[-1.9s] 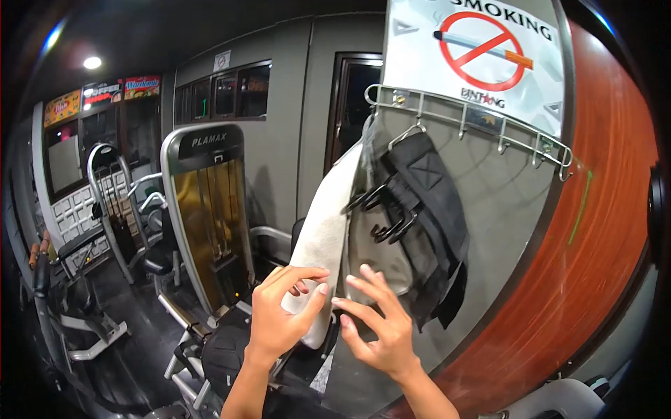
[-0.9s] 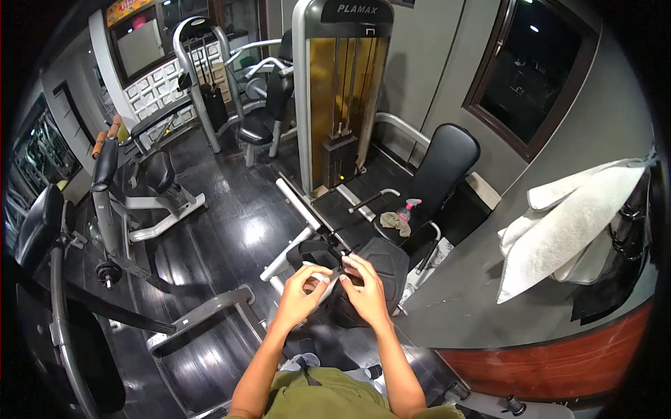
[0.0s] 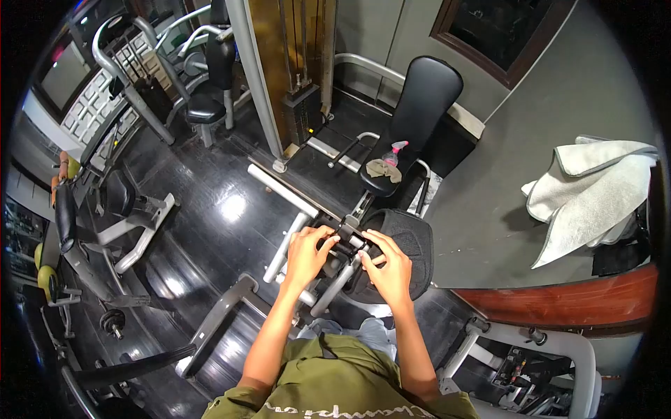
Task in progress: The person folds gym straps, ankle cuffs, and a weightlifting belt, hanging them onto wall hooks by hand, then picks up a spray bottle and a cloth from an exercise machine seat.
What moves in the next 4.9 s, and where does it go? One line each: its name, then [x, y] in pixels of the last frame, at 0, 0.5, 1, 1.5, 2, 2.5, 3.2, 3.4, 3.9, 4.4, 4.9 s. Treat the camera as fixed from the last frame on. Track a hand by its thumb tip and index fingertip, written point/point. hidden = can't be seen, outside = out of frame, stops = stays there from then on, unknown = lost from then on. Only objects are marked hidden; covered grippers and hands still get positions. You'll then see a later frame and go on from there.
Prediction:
black lifting strap with metal hook: [342, 241] [348, 244] [360, 289] [497, 306] [571, 310] [615, 323] hidden hidden hidden hidden [645, 242]
left hand: [337, 236]/[333, 230] [337, 232]/[337, 225] [333, 246]/[341, 241] [473, 269]/[469, 269] [535, 306]/[533, 304] [612, 315]/[622, 288] unknown
right hand: [363, 251]/[365, 234] [367, 254]/[377, 231] [389, 322]/[379, 284] [519, 298]/[509, 287] [591, 297]/[586, 288] [622, 302]/[623, 296] unknown

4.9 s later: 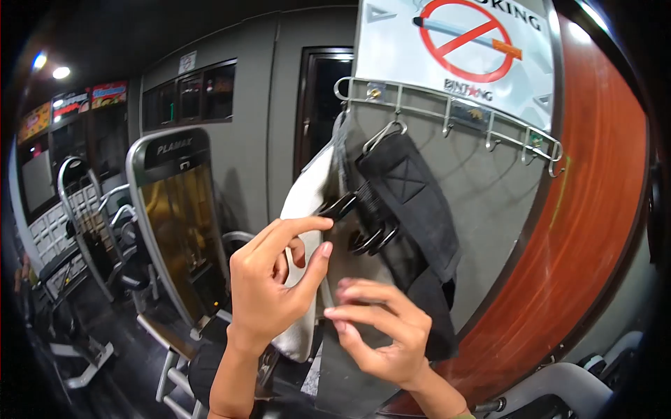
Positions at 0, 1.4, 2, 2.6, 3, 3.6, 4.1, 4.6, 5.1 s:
black ankle cuff with D-rings: hidden hidden hidden [217, 376] [224, 374] [233, 381] [271, 413] [289, 393] [288, 394]
black padded weightlifting belt: [210, 369] [216, 378] [192, 365] [191, 366] [180, 351] [186, 369] stops
left hand: [323, 249]/[324, 222] [197, 376]/[195, 374] [168, 348]/[173, 348] [164, 344]/[156, 333] [210, 377]/[208, 364] [226, 394]/[223, 382] outside/[260, 410] [254, 392]/[266, 385] [258, 387]/[267, 373]
right hand: [341, 320]/[332, 308] [211, 377]/[212, 368] [210, 362]/[213, 353] [218, 388]/[214, 360] [223, 390]/[223, 359] [227, 390]/[225, 367] [268, 391]/[266, 368] [303, 403]/[299, 398] [307, 401]/[300, 406]

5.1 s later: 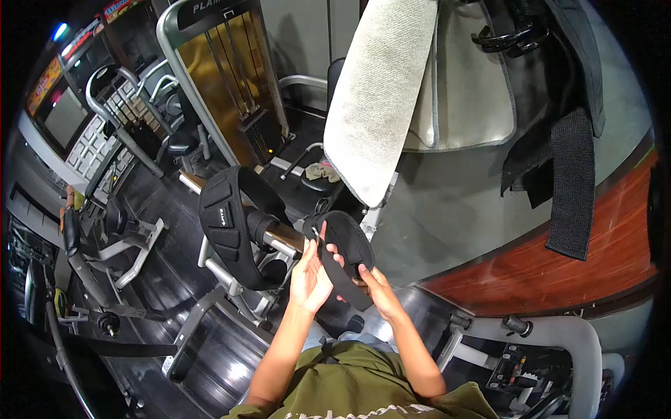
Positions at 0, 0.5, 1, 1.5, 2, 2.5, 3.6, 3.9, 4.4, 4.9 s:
black ankle cuff with D-rings: [342, 249] [346, 255] [367, 276] [350, 278] [367, 277] [374, 289] [372, 290] [378, 290] [375, 290] [374, 283]
left hand: [309, 239]/[321, 220] [311, 261]/[303, 247] [368, 278]/[376, 257] [356, 263]/[359, 252] [358, 261]/[353, 250] [369, 270]/[373, 263] [380, 290]/[379, 282] [367, 281]/[373, 275] [364, 280]/[368, 263] [352, 271]/[357, 253]
right hand: [362, 261]/[352, 267] [376, 254]/[375, 255] [371, 275]/[370, 265] [417, 320]/[383, 284] [380, 263]/[374, 263] [385, 265]/[379, 263] [391, 272]/[381, 272] [387, 273]/[380, 271] [359, 292]/[373, 268] [365, 292]/[372, 266]

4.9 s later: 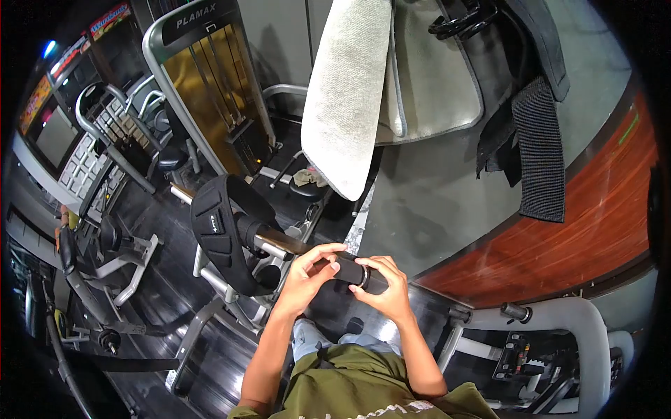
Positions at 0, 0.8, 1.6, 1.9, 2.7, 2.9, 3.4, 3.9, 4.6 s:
black ankle cuff with D-rings: [362, 275] [353, 273] [355, 259] [354, 256] [350, 264] [350, 263] [354, 264] [353, 266] [346, 263]
left hand: [339, 265]/[343, 247] [302, 232]/[308, 217] [299, 264]/[304, 254] [316, 286]/[313, 267] [350, 302]/[346, 300] [347, 289]/[338, 291] [353, 288]/[347, 283] [351, 285]/[343, 279] [347, 276]/[335, 278]
right hand: [354, 285]/[359, 259] [364, 274]/[362, 262] [383, 243]/[364, 239] [381, 239]/[357, 239] [364, 256]/[346, 264] [361, 256]/[347, 262] [358, 261]/[348, 266] [355, 263]/[351, 270] [350, 266]/[342, 275]

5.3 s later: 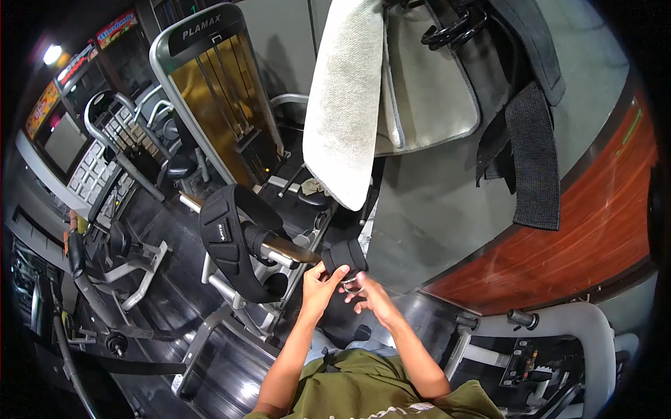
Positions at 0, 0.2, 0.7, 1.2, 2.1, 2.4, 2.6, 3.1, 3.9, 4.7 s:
black ankle cuff with D-rings: [344, 259] [342, 259] [372, 266] [470, 274] [576, 33] [564, 33] [564, 38] [576, 36] [585, 41] [585, 41]
left hand: [347, 268]/[345, 263] [348, 265]/[345, 260] [358, 279]/[346, 272] [491, 266]/[491, 245] unknown
right hand: [364, 268]/[344, 282] [362, 271]/[351, 280] [393, 278]/[396, 274] [502, 267]/[514, 251] unknown

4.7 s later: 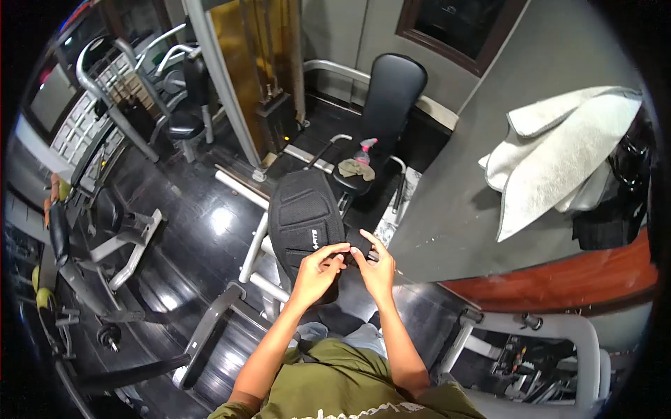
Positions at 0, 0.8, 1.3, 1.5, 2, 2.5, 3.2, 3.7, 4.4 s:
black ankle cuff with D-rings: [354, 243] [406, 260] [456, 266] [469, 268] [475, 269] [477, 282] [469, 276] stops
left hand: [341, 255]/[346, 242] [365, 263]/[362, 248] [444, 299]/[439, 295] [463, 276]/[459, 278] [471, 264]/[471, 250] [488, 302]/[485, 272] [485, 289]/[480, 270] [475, 278]/[473, 268] [477, 286]/[475, 279]
right hand: [353, 248]/[363, 232] [415, 255]/[418, 234] [477, 263]/[470, 233] [472, 272]/[476, 249] [487, 279]/[478, 282] [482, 282]/[479, 285] [479, 291]/[478, 277] [486, 288]/[475, 279] [485, 293]/[478, 284]

